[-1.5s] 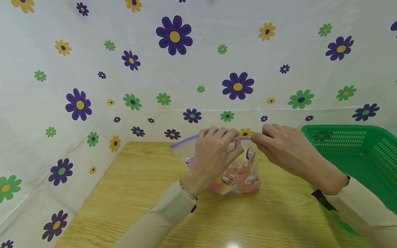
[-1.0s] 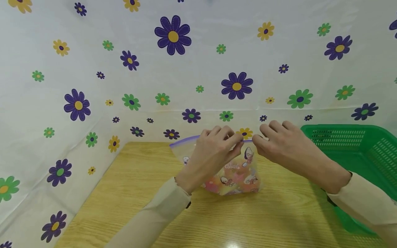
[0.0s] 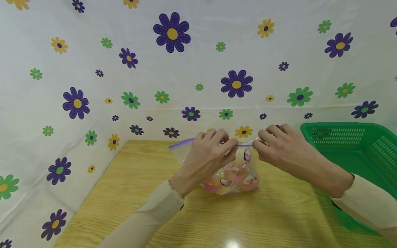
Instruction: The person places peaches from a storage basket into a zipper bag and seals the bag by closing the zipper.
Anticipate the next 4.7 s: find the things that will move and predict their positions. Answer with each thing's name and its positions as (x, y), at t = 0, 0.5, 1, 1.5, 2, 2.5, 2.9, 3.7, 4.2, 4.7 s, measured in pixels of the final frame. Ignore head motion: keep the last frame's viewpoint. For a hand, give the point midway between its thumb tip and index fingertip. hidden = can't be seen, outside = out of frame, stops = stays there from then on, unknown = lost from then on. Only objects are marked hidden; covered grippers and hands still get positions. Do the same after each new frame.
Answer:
left hand: (226, 144) (223, 145) (222, 145) (220, 145) (219, 145) (218, 145) (217, 143) (216, 143) (214, 144) (211, 143)

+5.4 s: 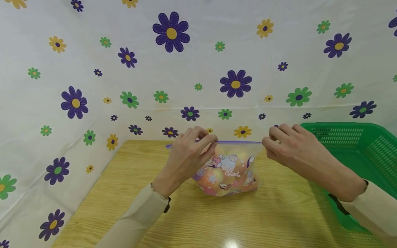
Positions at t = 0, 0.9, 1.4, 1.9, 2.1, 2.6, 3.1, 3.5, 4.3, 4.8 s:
left hand: (208, 141) (205, 142) (204, 143) (202, 143) (201, 143) (199, 143) (196, 144) (194, 143) (195, 145) (194, 149)

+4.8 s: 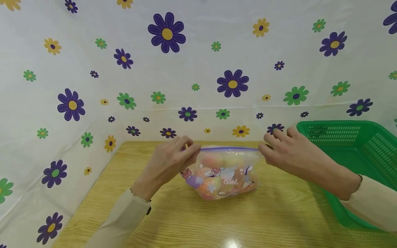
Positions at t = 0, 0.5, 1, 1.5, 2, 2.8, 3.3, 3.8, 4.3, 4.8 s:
left hand: (191, 149) (190, 152) (186, 153) (184, 154) (182, 154) (179, 154) (177, 154) (174, 153) (172, 152) (170, 151)

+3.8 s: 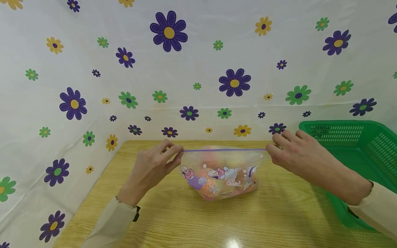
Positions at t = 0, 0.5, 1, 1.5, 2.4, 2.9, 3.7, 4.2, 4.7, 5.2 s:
printed zipper bag of peaches: (221, 173) (221, 172) (221, 171) (221, 171) (222, 163) (222, 166) (221, 151) (219, 169) stops
left hand: (176, 152) (174, 151) (172, 151) (171, 151) (176, 138) (182, 146) (198, 151) (193, 159) (207, 150) (213, 154)
right hand: (265, 154) (266, 151) (267, 151) (267, 150) (272, 151) (282, 153) (292, 156) stops

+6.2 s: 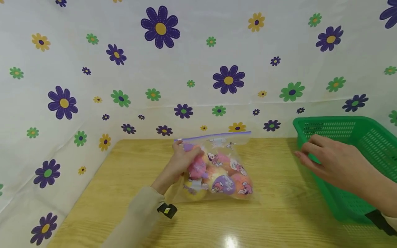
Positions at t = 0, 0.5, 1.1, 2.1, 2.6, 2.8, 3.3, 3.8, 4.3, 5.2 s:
printed zipper bag of peaches: (215, 168) (216, 166) (216, 167) (214, 160) (216, 161) (217, 161) (212, 160) (216, 161) (220, 164) hidden
left hand: (186, 144) (189, 142) (201, 144) (218, 154) (221, 157) (221, 158) (212, 155) (218, 156) (227, 160) unknown
right hand: (287, 157) (287, 158) (287, 159) (284, 162) (283, 165) (284, 165) (284, 167) (286, 168) (285, 171) unknown

